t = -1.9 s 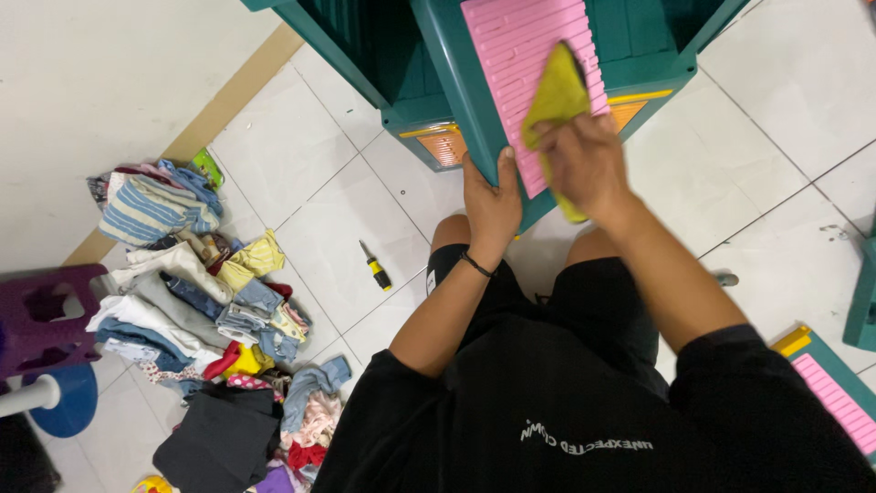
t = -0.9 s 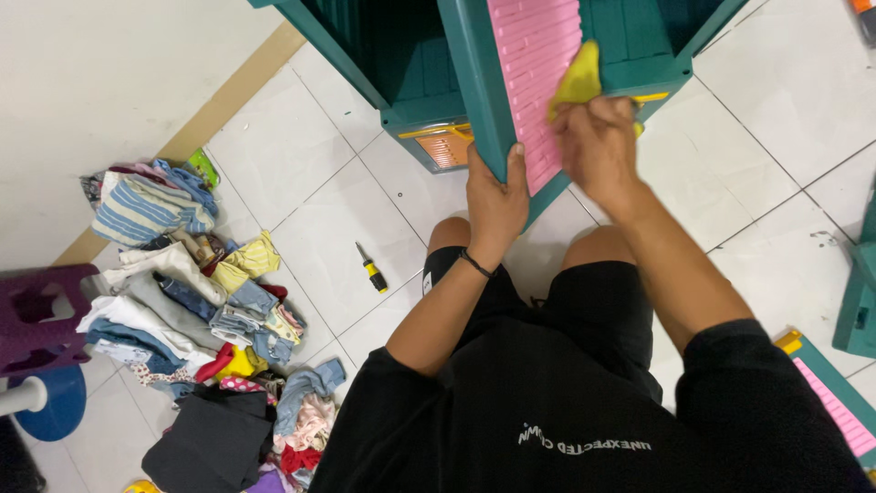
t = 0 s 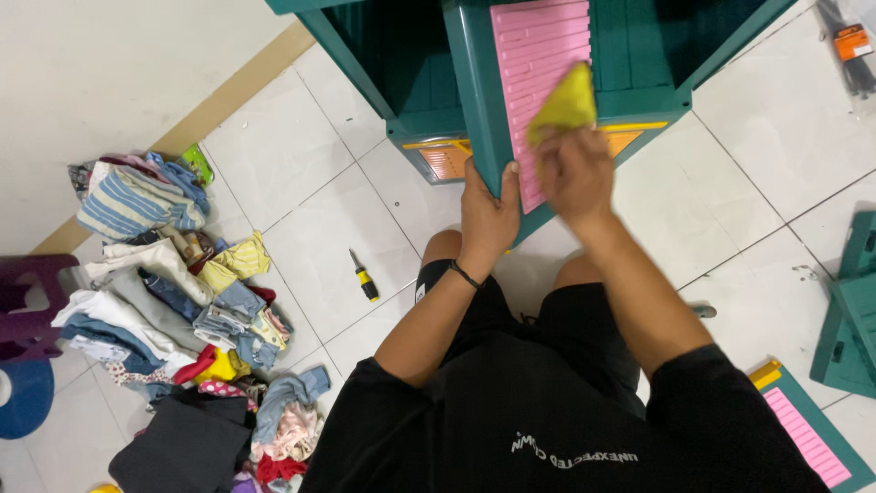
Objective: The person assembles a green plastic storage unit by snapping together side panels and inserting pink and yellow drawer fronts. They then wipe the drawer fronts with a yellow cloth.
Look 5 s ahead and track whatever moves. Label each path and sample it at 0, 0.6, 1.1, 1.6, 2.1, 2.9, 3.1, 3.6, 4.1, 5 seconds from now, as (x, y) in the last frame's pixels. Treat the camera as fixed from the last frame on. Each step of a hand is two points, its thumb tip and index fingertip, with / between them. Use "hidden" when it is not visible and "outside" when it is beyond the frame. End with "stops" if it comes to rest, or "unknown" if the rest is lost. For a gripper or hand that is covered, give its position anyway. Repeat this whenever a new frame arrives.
pink and green door panel with yellow handle: (537, 93) (534, 96) (536, 96) (542, 114) (538, 104) (554, 114) (546, 110) (552, 126) (546, 121) (537, 125)
yellow cloth: (567, 107) (554, 105) (578, 57) (595, 53) (573, 46) (591, 26) (572, 17) (587, 27) (506, 110) (631, 149)
left hand: (513, 165)/(496, 157) (509, 164)/(493, 155) (517, 160)/(500, 152) (517, 166)/(502, 156) (518, 169)/(503, 163) (526, 173)/(508, 165) (524, 173)/(505, 167) (520, 177)/(506, 165) (487, 178)/(497, 169) (488, 181)/(506, 169)
right hand: (551, 145)/(549, 145) (548, 145)/(545, 150) (553, 96)/(558, 87) (563, 76)/(566, 72) (551, 90)/(550, 89) (557, 41)/(569, 33) (553, 59)/(547, 53) (564, 50)/(560, 42) (504, 171)/(506, 161) (601, 196)/(596, 190)

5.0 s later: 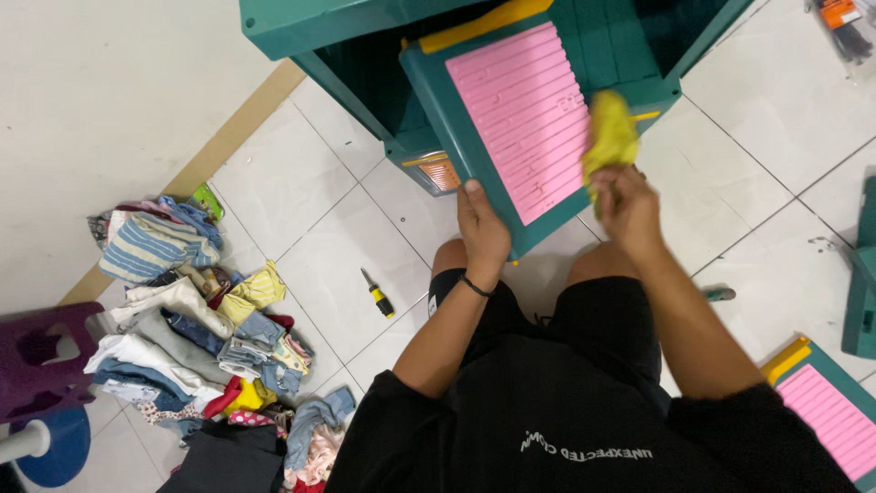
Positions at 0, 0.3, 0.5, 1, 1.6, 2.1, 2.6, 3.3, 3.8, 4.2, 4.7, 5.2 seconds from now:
pink and green door panel with yellow handle: (515, 123) (519, 111) (505, 108) (519, 138) (506, 145) (448, 106) (453, 83) (461, 68) (471, 51) (467, 51) (492, 23) (491, 30)
yellow cloth: (609, 137) (540, 175) (602, 117) (650, 231) stops
left hand: (474, 182)/(491, 169) (467, 172)/(488, 159) (461, 168)/(480, 155) (468, 194)/(470, 181) (431, 200)/(401, 173) (383, 160)/(353, 133) (376, 137)/(347, 107) (404, 160)/(384, 137) (403, 150)/(388, 127) (400, 154)/(386, 135) (416, 143)/(403, 130) (411, 137)/(396, 118)
right hand: (586, 186)/(580, 179) (542, 227)/(537, 224) (599, 157)/(594, 156) (661, 203)/(666, 196) (553, 150)/(566, 132) (480, 122)/(498, 82) (495, 101)/(518, 60) (497, 89)/(517, 51) (498, 82)/(514, 50) (500, 78)/(515, 49) (529, 51)/(543, 15) (517, 89)/(538, 33)

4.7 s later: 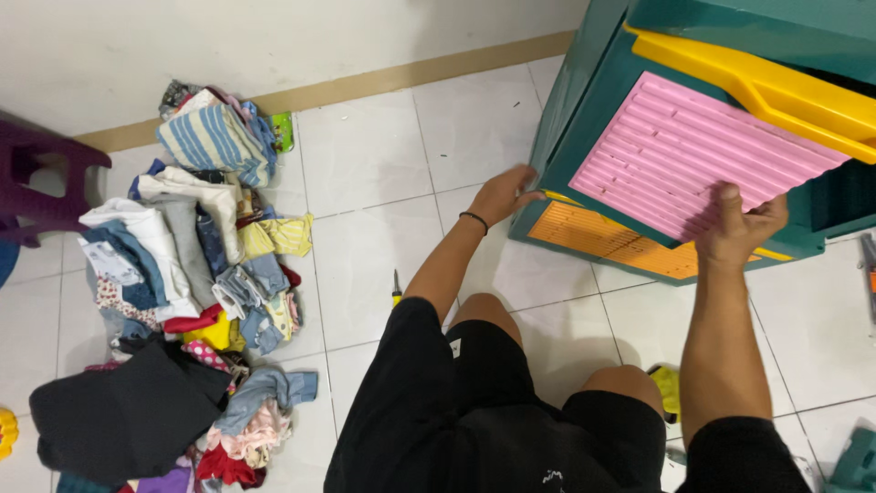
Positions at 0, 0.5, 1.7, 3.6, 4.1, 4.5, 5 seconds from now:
pink and green door panel with yellow handle: (690, 151) (677, 155) (677, 158) (671, 144) (645, 141) (627, 139) (606, 136)
left hand: (544, 200)/(539, 184) (545, 193)/(540, 171) (543, 193)/(539, 163) (606, 42)/(641, 11) unknown
right hand: (728, 188)/(746, 169) (678, 208)/(716, 178) (650, 223)/(663, 209) unknown

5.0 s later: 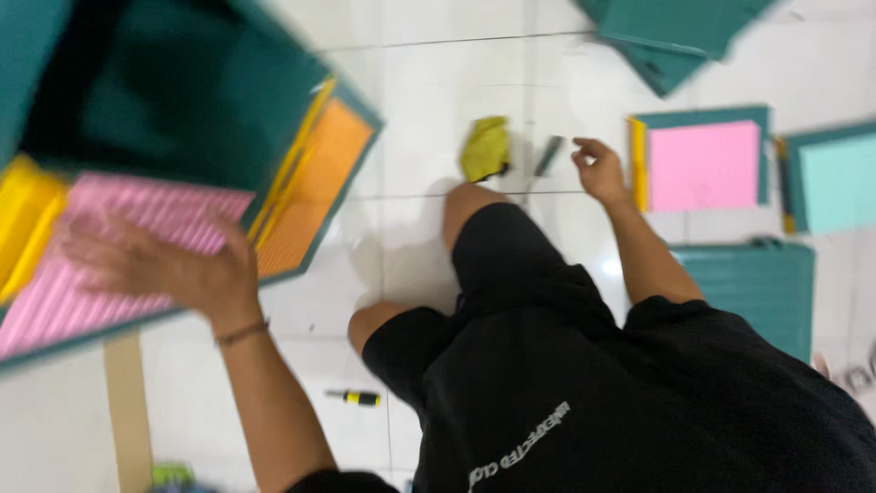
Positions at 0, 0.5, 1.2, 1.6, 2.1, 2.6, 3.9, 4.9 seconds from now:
pink and green door panel with yellow handle: (123, 260) (104, 247) stops
pink and green door panel with yellow handle: (701, 164) (715, 154) (693, 139) (582, 116) (363, 204) (325, 221) (250, 356) (241, 373)
yellow cloth: (485, 148) (485, 148) (485, 148) (485, 148) (485, 148) (484, 151) (358, 143) (307, 197)
left hand: (211, 218)/(109, 210) (403, 223)/(374, 193) (418, 243)/(400, 218) (509, 237)/(483, 184) (366, 220)/(343, 199) (269, 228)/(286, 206) (279, 291)/(233, 278) (307, 303)/(259, 296)
right hand: (573, 155)/(575, 141) (632, 196)/(659, 187) (677, 152)/(680, 171) (655, 134)/(633, 124) (467, 129)/(463, 133) (474, 198)/(483, 174) (356, 156)/(357, 139) (313, 285)/(279, 289)

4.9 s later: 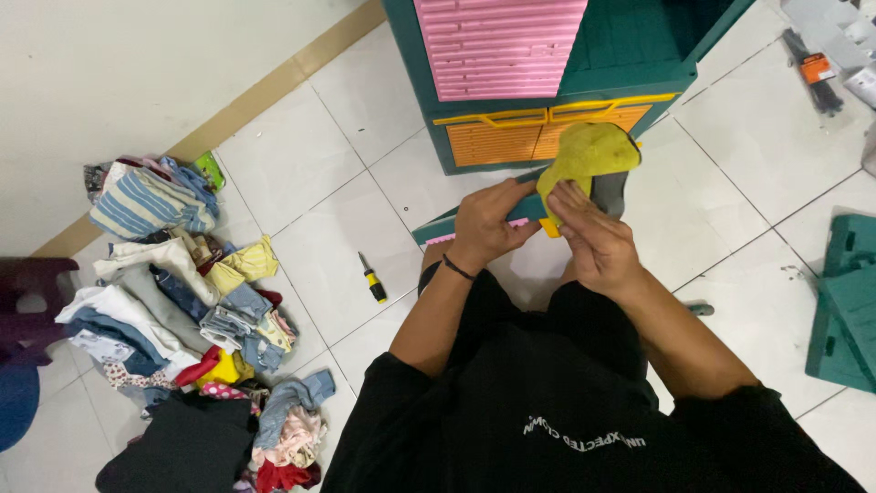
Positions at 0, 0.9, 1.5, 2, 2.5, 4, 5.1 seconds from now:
pink and green door panel with yellow handle: (513, 216) (578, 190) (570, 203) (580, 183) (594, 191) (582, 180) (618, 207)
yellow cloth: (591, 162) (723, 180) (662, 185) (669, 180) (644, 164) (682, 164) (665, 102)
left hand: (541, 222)/(538, 184) (531, 218)/(522, 190) (501, 204)/(493, 186) (485, 233)/(481, 157) (611, 210)/(570, 183) (471, 183)/(483, 174) (601, 168)/(580, 167)
right hand: (573, 219)/(558, 196) (782, 159)/(781, 141) (714, 148)/(669, 147) (698, 161)/(675, 151) (637, 167)/(628, 164) (685, 166)/(700, 142) (637, 159)/(643, 139)

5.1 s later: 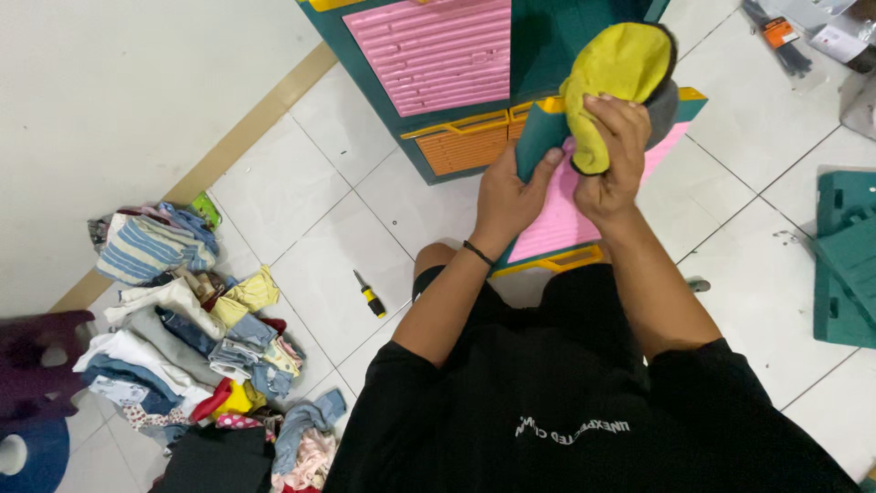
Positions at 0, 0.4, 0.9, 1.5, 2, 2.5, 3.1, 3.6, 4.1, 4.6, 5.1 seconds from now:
pink and green door panel with yellow handle: (582, 192) (547, 158) (552, 170) (537, 173) (547, 174) (546, 175) (530, 143) (521, 139) (539, 160) (528, 161) (553, 157)
yellow cloth: (619, 82) (718, 94) (656, 92) (607, 103) (614, 114) (602, 124) (551, 156) (547, 140) (613, 112) (613, 123) (629, 117)
left hand: (559, 155)/(541, 157) (502, 140)/(496, 135) (506, 147)/(508, 142) (497, 147)/(500, 141) (491, 156)/(497, 153) (488, 156)/(494, 155) (477, 153)/(481, 149) (491, 158)/(486, 154) (483, 163)/(484, 158) (464, 175)/(458, 150) (512, 199)/(500, 170)
right hand: (593, 143)/(593, 122) (749, 144)/(757, 122) (602, 110)/(605, 90) (575, 120)/(573, 101) (613, 113)/(617, 106) (569, 145)/(580, 128) (517, 182)/(524, 171) (513, 179)/(521, 167) (607, 124)/(600, 111) (606, 132)/(600, 120) (566, 154)/(572, 136)

